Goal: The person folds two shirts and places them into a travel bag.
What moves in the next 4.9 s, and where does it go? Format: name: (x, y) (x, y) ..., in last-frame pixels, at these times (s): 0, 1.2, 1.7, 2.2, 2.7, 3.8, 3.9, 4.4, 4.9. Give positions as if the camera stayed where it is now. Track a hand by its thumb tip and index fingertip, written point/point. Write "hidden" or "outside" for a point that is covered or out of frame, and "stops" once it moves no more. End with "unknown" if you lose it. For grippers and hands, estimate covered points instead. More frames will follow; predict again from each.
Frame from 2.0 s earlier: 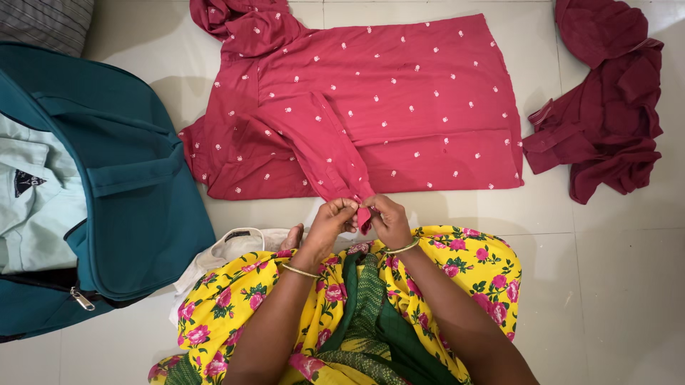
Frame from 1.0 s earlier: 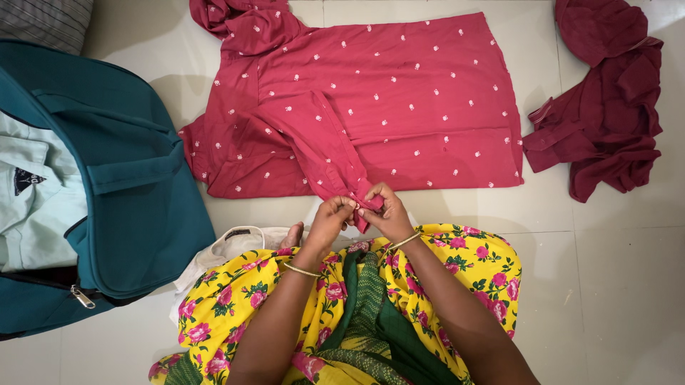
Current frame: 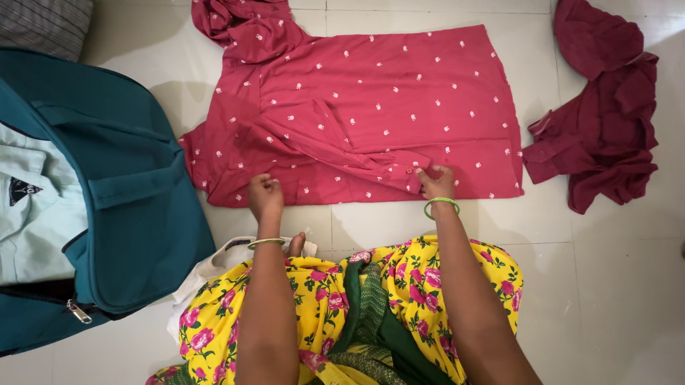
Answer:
red shirt with white print: (359, 120) (345, 121) (355, 125) (355, 126) (357, 126) (359, 143) (362, 157) (362, 165) (360, 166)
left hand: (275, 180)/(268, 178) (250, 169)/(270, 169) (263, 174)/(264, 176) (240, 185)/(243, 190) (236, 195)/(220, 201) (285, 186)/(279, 156) (282, 196)/(278, 166) (350, 157)/(347, 129) (276, 127)/(261, 108)
right hand: (417, 171)/(435, 169) (502, 109)/(525, 85) (539, 156)/(546, 141) (544, 135)/(564, 120) (517, 169)/(525, 159) (451, 186)/(461, 160) (454, 204)/(463, 177) (373, 175)/(368, 148) (462, 139)/(480, 116)

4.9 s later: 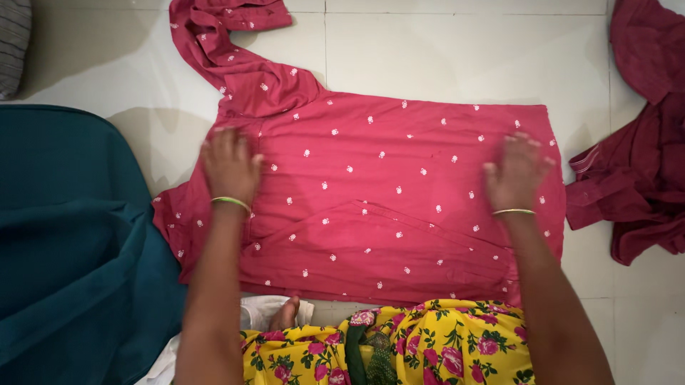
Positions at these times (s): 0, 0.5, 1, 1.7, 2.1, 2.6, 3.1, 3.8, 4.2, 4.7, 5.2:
red shirt with white print: (364, 198) (364, 198) (358, 194) (359, 219) (363, 225) (368, 225) (367, 222) (364, 223) (368, 217) (362, 227) (369, 220)
left hand: (261, 155)/(240, 132) (255, 144)/(246, 110) (229, 104)/(211, 72) (193, 142)/(203, 135) (198, 186)/(205, 179) (186, 180)/(192, 171) (218, 181)/(215, 165) (271, 83)/(256, 57) (252, 74)/(235, 49) (237, 262)/(234, 245) (216, 153)/(202, 155)
right hand: (487, 164)/(512, 137) (509, 153)/(531, 126) (516, 116)/(520, 88) (548, 189)/(546, 198) (532, 225)/(528, 227) (516, 229)/(510, 216) (471, 210)/(484, 178) (496, 210)/(516, 181) (495, 207)/(516, 179) (492, 205)/(513, 176) (497, 208)/(518, 180)

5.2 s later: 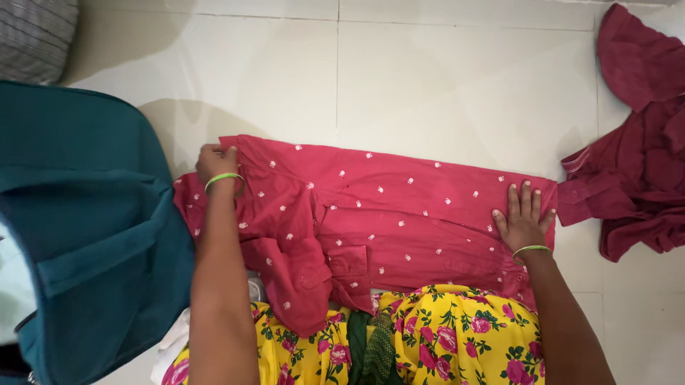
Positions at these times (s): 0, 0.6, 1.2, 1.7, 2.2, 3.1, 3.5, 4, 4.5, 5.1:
red shirt with white print: (372, 219) (372, 217) (365, 214) (371, 217) (371, 193) (361, 175) (362, 184) (361, 191) (363, 182) (361, 224)
left hand: (233, 147)/(220, 149) (230, 133)/(216, 124) (306, 176)/(299, 145) (272, 182)/(258, 149) (261, 187)/(244, 154) (358, 294)/(359, 265) (372, 277)/(363, 265) (360, 275)/(357, 268) (332, 249)/(329, 248) (350, 337)/(342, 334)
right hand: (494, 212)/(514, 186) (496, 207)/(514, 184) (422, 196)/(430, 167) (479, 217)/(502, 190) (459, 187)/(472, 155) (363, 233)/(370, 224) (380, 255)/(376, 243) (373, 280)/(369, 249) (386, 252)/(386, 247) (384, 307)/(379, 301)

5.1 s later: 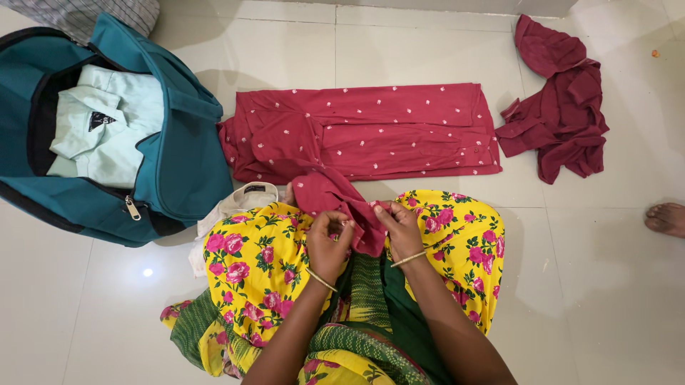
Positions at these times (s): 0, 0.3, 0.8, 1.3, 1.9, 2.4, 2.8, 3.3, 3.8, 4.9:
right hand: (377, 209)/(373, 206) (371, 217)/(365, 216) (368, 221)/(365, 224) (362, 226)/(363, 225) (362, 231)/(364, 224) (359, 231)/(359, 225) (357, 231)/(356, 225) (361, 238)/(358, 222) (362, 227)/(361, 221) (369, 223)/(369, 222)

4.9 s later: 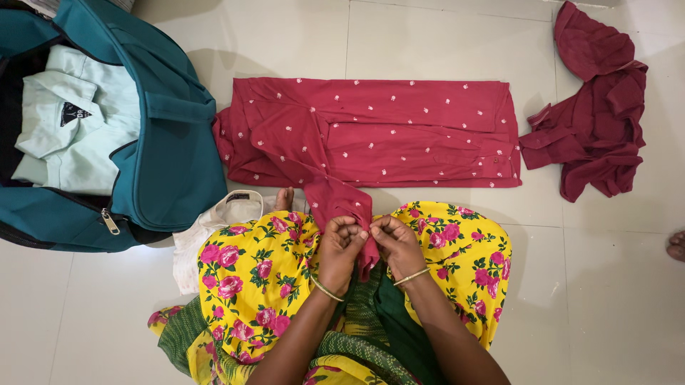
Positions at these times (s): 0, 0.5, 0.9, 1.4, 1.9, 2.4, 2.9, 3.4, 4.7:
left hand: (365, 234)/(354, 221) (363, 197)/(359, 171) (275, 157)/(265, 147) (284, 158)/(274, 146) (294, 140)/(278, 125) (287, 134)/(271, 111) (268, 111)/(267, 97) (267, 90)/(260, 70) (322, 121)/(300, 94)
right hand: (376, 230)/(376, 228) (417, 174)/(414, 168) (463, 166)/(468, 159) (427, 181)/(439, 168) (444, 154)/(449, 147) (497, 131)/(503, 128) (506, 121)/(514, 119) (499, 109)/(509, 96) (411, 151)/(417, 123)

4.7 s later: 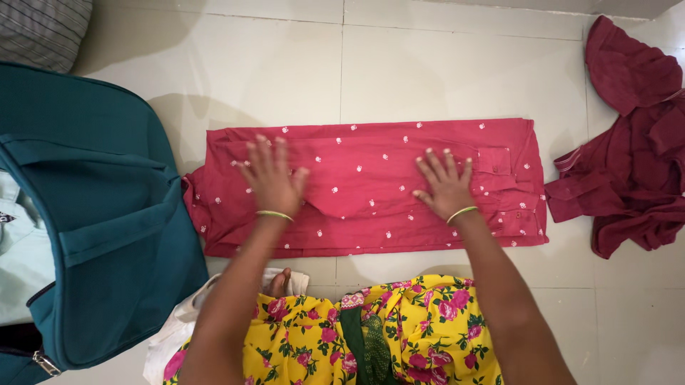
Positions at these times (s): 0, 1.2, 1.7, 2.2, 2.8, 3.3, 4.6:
red shirt with white print: (369, 188) (375, 156) (370, 128) (342, 123) (327, 143) (328, 128) (308, 114)
left hand: (305, 169)/(276, 139) (387, 194)/(371, 162) (369, 177)/(363, 141) (374, 192)/(354, 165) (338, 224)/(303, 198) (348, 261)/(325, 253) (295, 208)/(281, 196)
right hand: (412, 193)/(419, 159) (442, 228)/(437, 195) (414, 216)/(412, 185) (369, 188)/(374, 159) (397, 217)/(406, 188) (419, 232)/(443, 219) (429, 157)/(441, 140)

